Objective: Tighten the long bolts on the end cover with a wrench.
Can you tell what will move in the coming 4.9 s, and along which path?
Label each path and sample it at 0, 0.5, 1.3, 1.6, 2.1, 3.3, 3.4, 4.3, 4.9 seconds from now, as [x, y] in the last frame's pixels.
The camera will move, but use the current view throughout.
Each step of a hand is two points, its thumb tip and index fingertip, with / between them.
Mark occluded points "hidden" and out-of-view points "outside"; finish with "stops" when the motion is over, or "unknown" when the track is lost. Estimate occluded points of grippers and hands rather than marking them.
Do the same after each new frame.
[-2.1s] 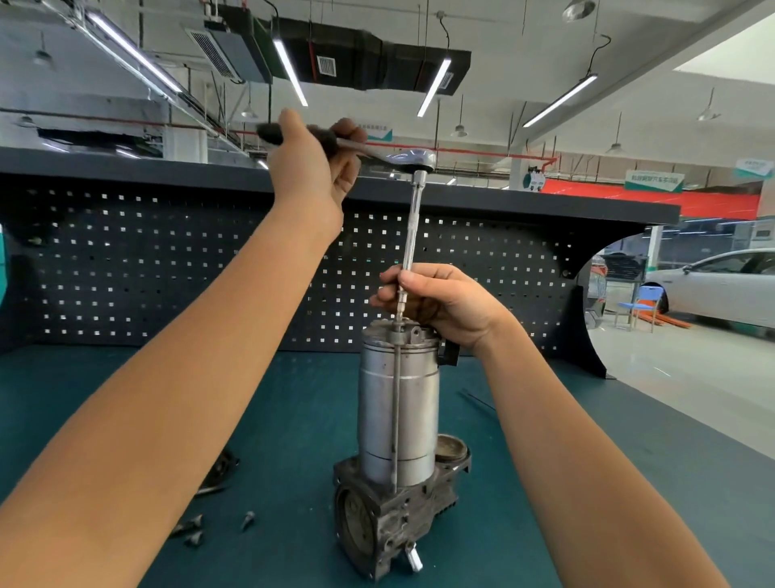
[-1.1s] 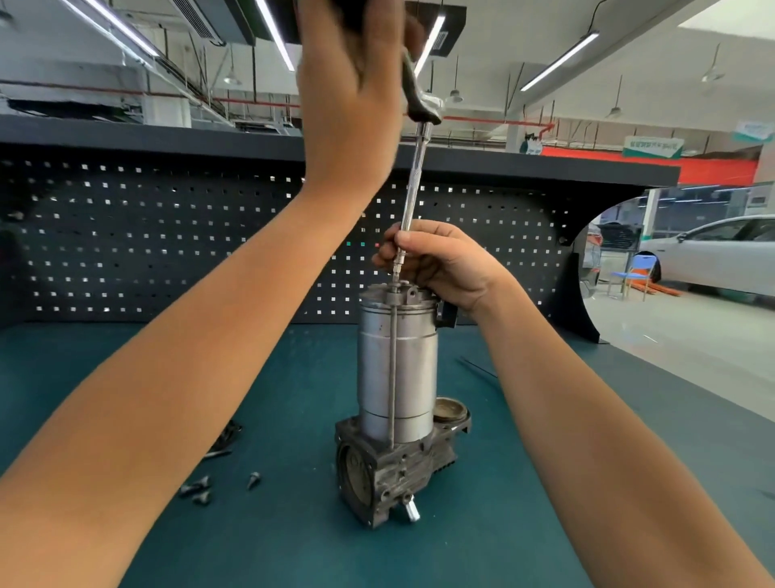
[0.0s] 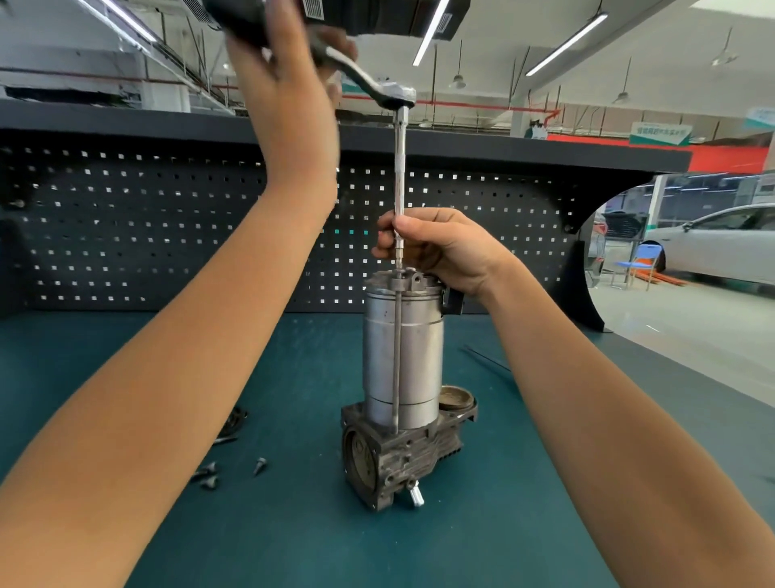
ratchet wrench with black handle and extension bar: [357, 75] [358, 69] [288, 209] [329, 531] [313, 495] [311, 521] stops
silver cylindrical compressor motor assembly: [403, 386] [403, 386] [400, 388] [398, 391] [395, 390] [386, 393] [378, 396] [363, 400] [348, 410]
left hand: [262, 18]/[294, 32] [285, 12]/[306, 11] [298, 180]/[298, 155] [350, 544]/[361, 518] outside/[349, 583] [385, 273]/[411, 289] [382, 276]/[399, 301] [349, 296]/[364, 299] [349, 330]/[359, 319]
right hand: [394, 224]/[379, 232] [403, 191]/[395, 236] [363, 273]/[371, 282] [390, 265]/[382, 274] [397, 267]/[379, 265] [407, 274]/[396, 298] [398, 273]/[384, 297] [345, 417]/[358, 328] [358, 311]/[328, 311]

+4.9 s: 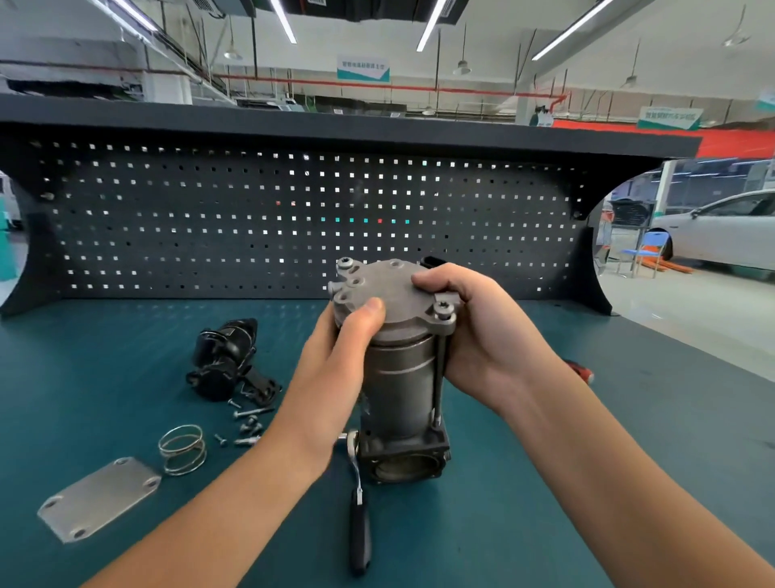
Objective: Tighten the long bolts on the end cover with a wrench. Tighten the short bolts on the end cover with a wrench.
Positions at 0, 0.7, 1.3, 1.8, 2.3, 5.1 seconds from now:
ratchet wrench with black handle and extension bar: [355, 467] [355, 467] [355, 467] [355, 467] [355, 467] outside
silver cylindrical compressor motor assembly: [400, 367] [425, 377] [425, 347] [433, 363] [424, 372] [416, 374]
left hand: [402, 298]/[402, 292] [434, 389]/[429, 339] [446, 387]/[428, 328] [434, 419]/[419, 335] [429, 442]/[402, 336] unknown
right hand: [403, 284]/[378, 285] [455, 346]/[418, 325] [443, 347]/[430, 337] [452, 393]/[461, 367] [441, 419]/[453, 385] [386, 431]/[364, 443]

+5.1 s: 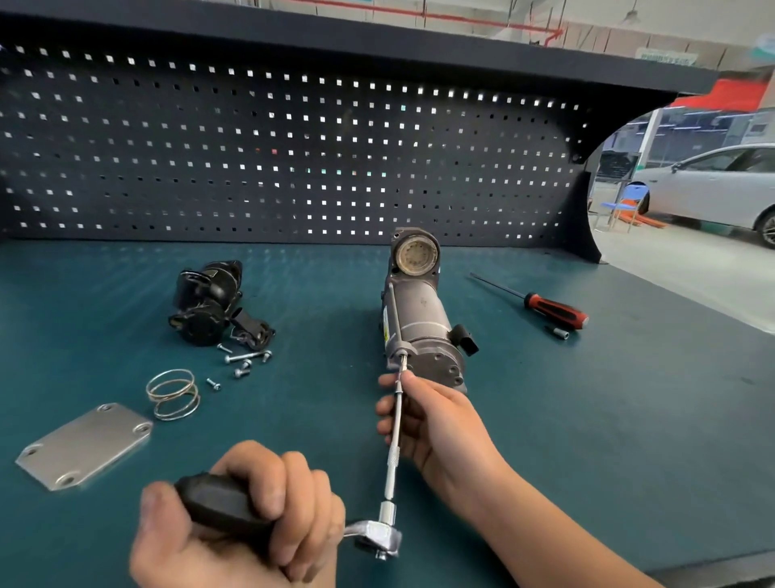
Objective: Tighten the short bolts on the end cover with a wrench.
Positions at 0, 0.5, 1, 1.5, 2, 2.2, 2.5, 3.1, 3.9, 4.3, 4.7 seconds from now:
ratchet wrench with black handle and extension bar: [349, 531] [357, 521] [431, 520] [472, 510] [343, 507] [357, 483] [365, 503] [416, 503] [397, 472] [338, 479] [351, 485]
right hand: [393, 373]/[371, 385] [391, 367]/[374, 383] [378, 371]/[378, 399] [373, 366]/[396, 407] [383, 360]/[373, 392] [372, 355]/[364, 388] [368, 360]/[370, 388] [364, 362]/[363, 398] [369, 361]/[367, 389] [374, 358]/[358, 387] [375, 358]/[356, 387]

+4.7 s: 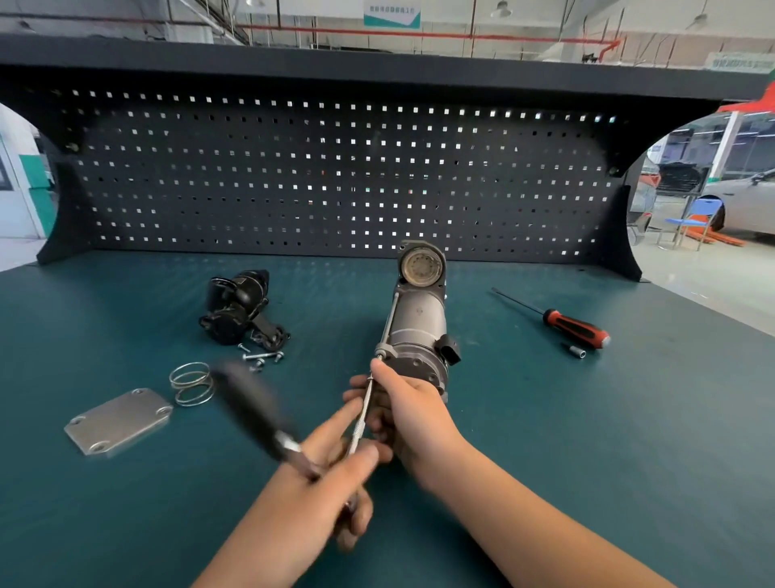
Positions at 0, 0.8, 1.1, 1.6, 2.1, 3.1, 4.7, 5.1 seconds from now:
ratchet wrench with black handle and extension bar: [309, 468] [340, 461] [277, 456] [345, 458] [271, 445] [266, 453] [274, 480] [261, 471]
left hand: [375, 450]/[381, 393] [365, 441]/[395, 418] [383, 436]/[398, 385] [373, 443]/[397, 403] [358, 455]/[400, 428] [353, 459]/[376, 459] unknown

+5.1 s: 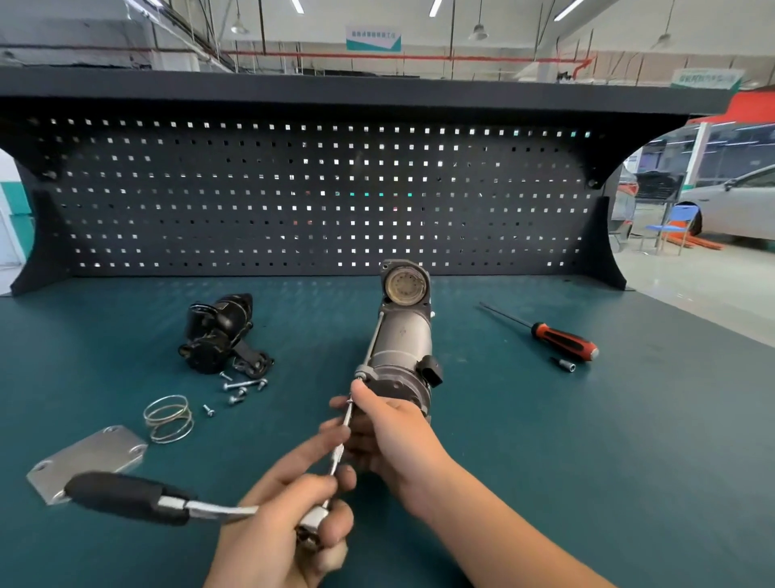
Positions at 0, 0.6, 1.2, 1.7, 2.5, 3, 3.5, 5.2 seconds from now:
ratchet wrench with black handle and extension bar: [240, 513] [225, 486] [219, 507] [241, 515] [248, 517] [263, 505] [249, 515] [255, 522]
right hand: [344, 382]/[324, 408] [333, 384]/[315, 404] [332, 386]/[318, 404] [340, 383]/[327, 397] [349, 389]/[329, 408] [348, 383]/[317, 404] [352, 385]/[322, 408] [331, 390]/[313, 420]

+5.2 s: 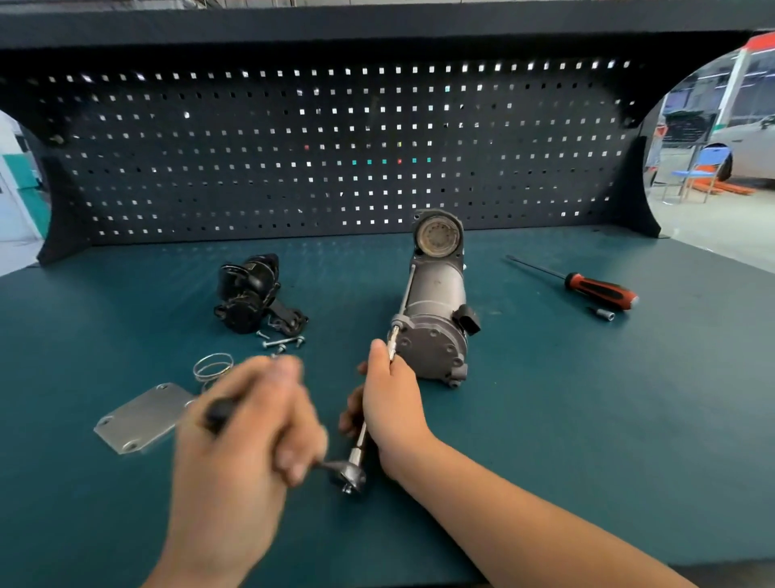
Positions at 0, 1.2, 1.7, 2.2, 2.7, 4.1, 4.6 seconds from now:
ratchet wrench with black handle and extension bar: [325, 466] [316, 471] [318, 467] [291, 428] [299, 432] [278, 429] hidden
left hand: [300, 345]/[290, 436] [230, 412]/[216, 445] [200, 370]/[207, 435] [172, 333]/[190, 368] [199, 323]/[191, 377] [208, 327]/[252, 326] unknown
right hand: [374, 343]/[359, 373] [383, 348]/[367, 362] [385, 337]/[363, 353] [380, 331]/[363, 339] [378, 332]/[375, 347] [364, 268]/[372, 299] [367, 271]/[404, 312]

